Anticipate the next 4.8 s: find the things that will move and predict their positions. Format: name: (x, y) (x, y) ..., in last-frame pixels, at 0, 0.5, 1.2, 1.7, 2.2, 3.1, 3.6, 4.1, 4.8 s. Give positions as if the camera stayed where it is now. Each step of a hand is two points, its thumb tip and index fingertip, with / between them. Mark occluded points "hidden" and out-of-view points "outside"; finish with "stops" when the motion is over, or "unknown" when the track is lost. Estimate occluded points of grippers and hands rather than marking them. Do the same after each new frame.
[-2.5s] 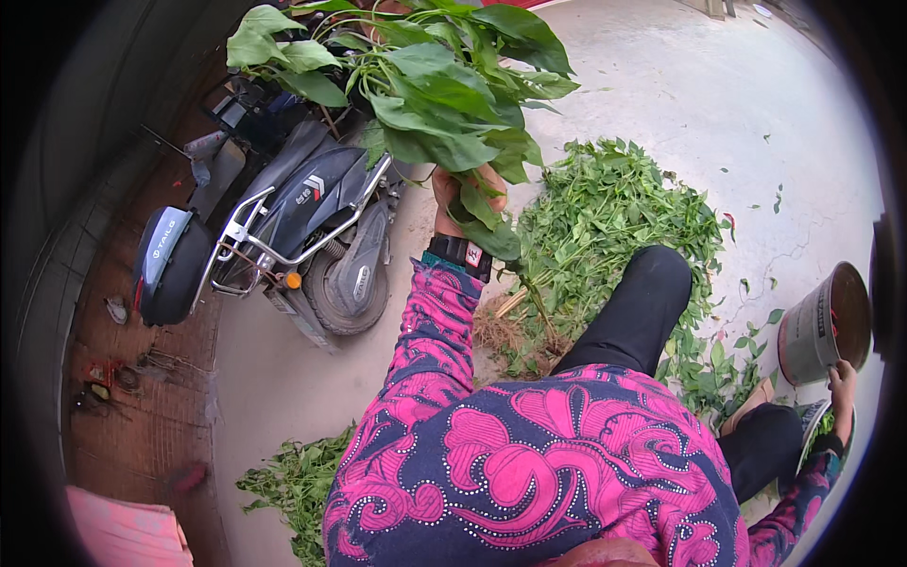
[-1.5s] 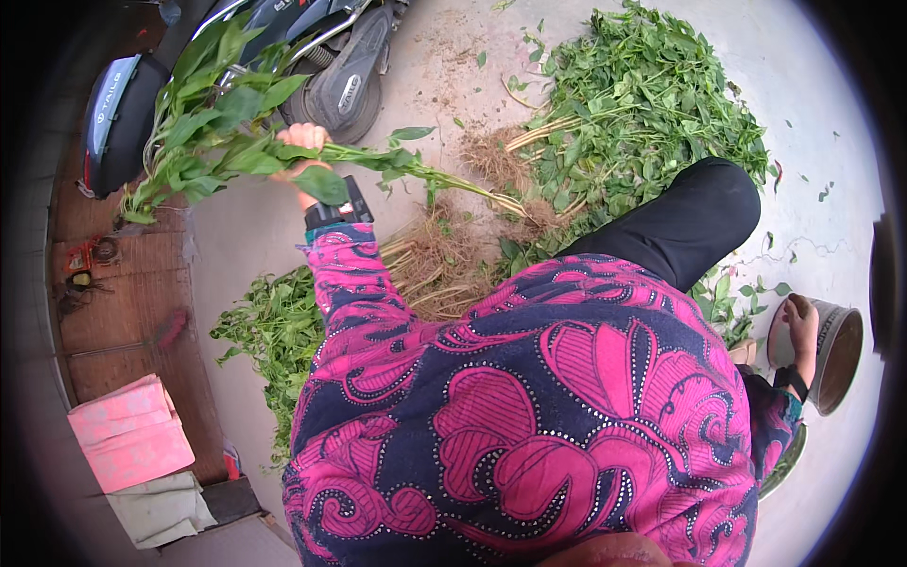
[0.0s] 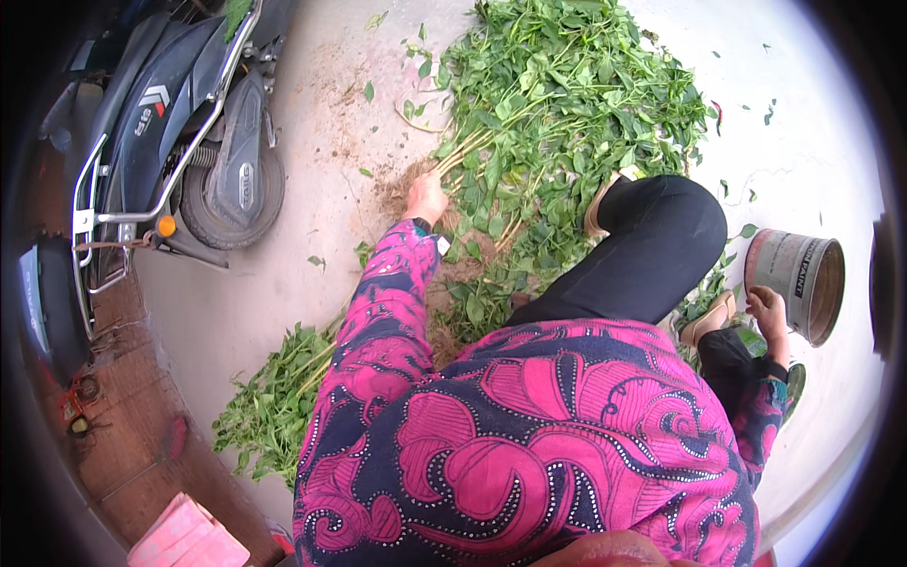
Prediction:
uprooted leafy pepper plant: (503, 120) (522, 128) (532, 37) (569, 136) (559, 160) hidden hidden hidden hidden
uprooted leafy pepper plant: hidden hidden hidden (532, 117) (544, 104) outside hidden outside (742, 88)
long green chili pepper: hidden hidden hidden hidden hidden hidden outside (744, 78) (857, 261)
left hand: (435, 191)/(436, 180) (458, 185)/(456, 182) (391, 134)/(380, 139) (479, 209)/(469, 205) (498, 160)/(485, 143) (394, 3)/(370, 7) outside (446, 56)/(437, 53) (474, 110)/(463, 114)
right hand: (752, 296)/(750, 289) (746, 317)/(743, 312) (739, 291)/(739, 283) (734, 296)/(733, 288) (728, 309)/(726, 306) (735, 199)/(732, 180) (663, 65)/(636, 18) (794, 63)/(764, 34) (852, 247)/(846, 240)

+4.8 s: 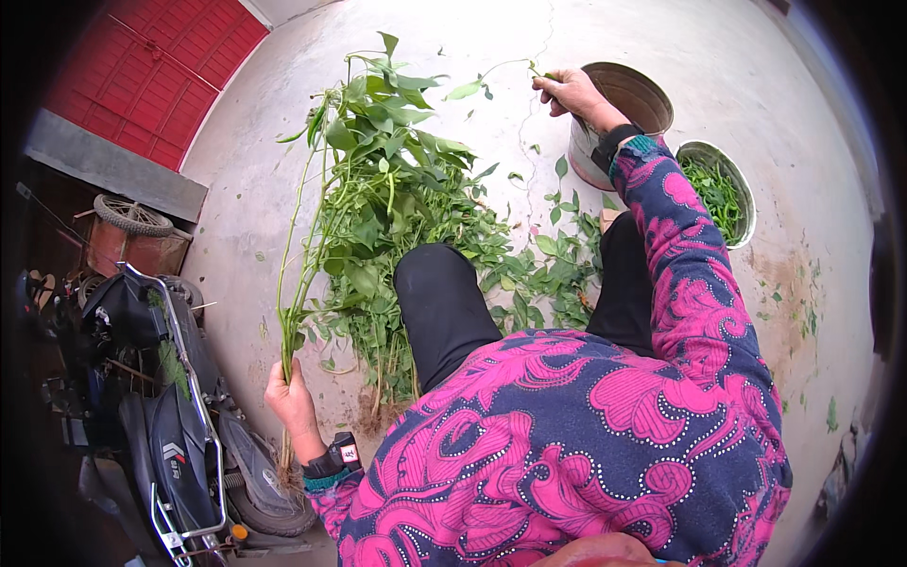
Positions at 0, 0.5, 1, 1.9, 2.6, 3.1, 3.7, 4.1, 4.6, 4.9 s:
uprooted leafy pepper plant: (340, 206) (312, 203) (320, 220) (307, 235) (304, 238) (333, 215) (349, 228) (360, 226) (356, 207) (324, 226)
long green chili pepper: (544, 78) (582, 123) hidden hidden hidden hidden hidden hidden hidden hidden
left hand: (294, 357)/(295, 362) (311, 346)/(311, 344) (335, 339)/(337, 337) (307, 275)/(315, 268) (306, 288)/(320, 299) (328, 278)/(332, 285) (330, 277)/(335, 288) (335, 265)/(335, 275) (324, 260)/(327, 274) (305, 291)/(304, 298)
right hand: (535, 80)/(533, 85) (587, 94)/(586, 99) (514, 132)/(508, 127) (365, 336)/(358, 318) (390, 163)/(375, 155) (395, 198)/(377, 190) (431, 202)/(411, 196) (439, 171)/(426, 161) (438, 148)/(437, 139) (506, 58)/(487, 50)

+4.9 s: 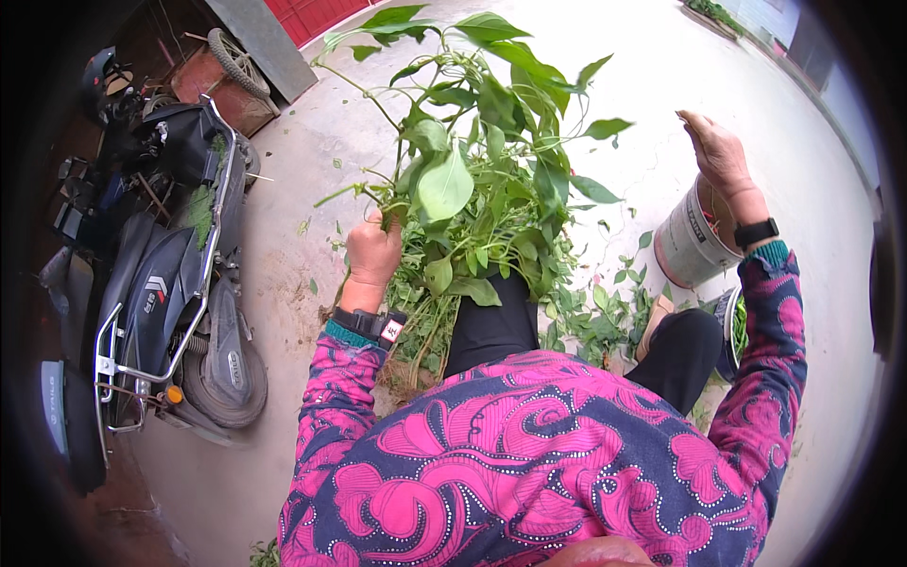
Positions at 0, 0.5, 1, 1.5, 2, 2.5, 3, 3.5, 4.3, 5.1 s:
uprooted leafy pepper plant: (461, 163) (501, 208) (518, 237) (520, 244) (518, 246) (520, 221) (402, 177) (448, 192) (424, 168) (203, 346)
small green chili pepper: hidden hidden (567, 207) (570, 211) (589, 219) (654, 149) (782, 284) hidden hidden hidden
left hand: (404, 208)/(396, 214) (421, 230)/(417, 231) (437, 248)/(442, 241) (442, 247)/(452, 238) (442, 245)/(448, 231) (419, 227)/(420, 230) (361, 200)/(370, 212) (417, 204)/(422, 213) (407, 205)/(393, 183) (240, 336)/(238, 323)
right hand: (681, 128)/(670, 113) (644, 96)/(623, 81) (591, 202)/(559, 178) (597, 221)/(574, 196) (588, 220)/(585, 203) (660, 173)/(662, 164) (774, 284)/(781, 276) (632, 215)/(630, 169) (490, 225)/(482, 203) (608, 219)/(603, 216)

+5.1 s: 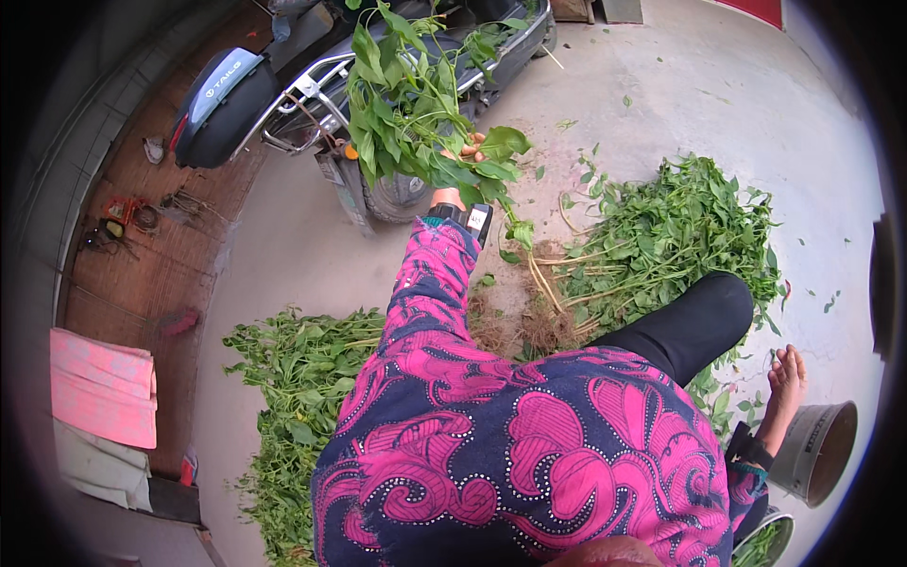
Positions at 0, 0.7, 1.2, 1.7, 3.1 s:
uprooted leafy pepper plant: (432, 128) (707, 192) (476, 133) (318, 349) hidden
left hand: (474, 147)/(480, 137) (662, 234)/(675, 222) (459, 141)/(481, 144) (305, 326)/(296, 333) (605, 284)/(595, 281)
right hand: (791, 348)/(789, 342) (755, 199)/(760, 196) (814, 346)/(811, 340) (785, 369)/(783, 365) (778, 528)/(779, 528)

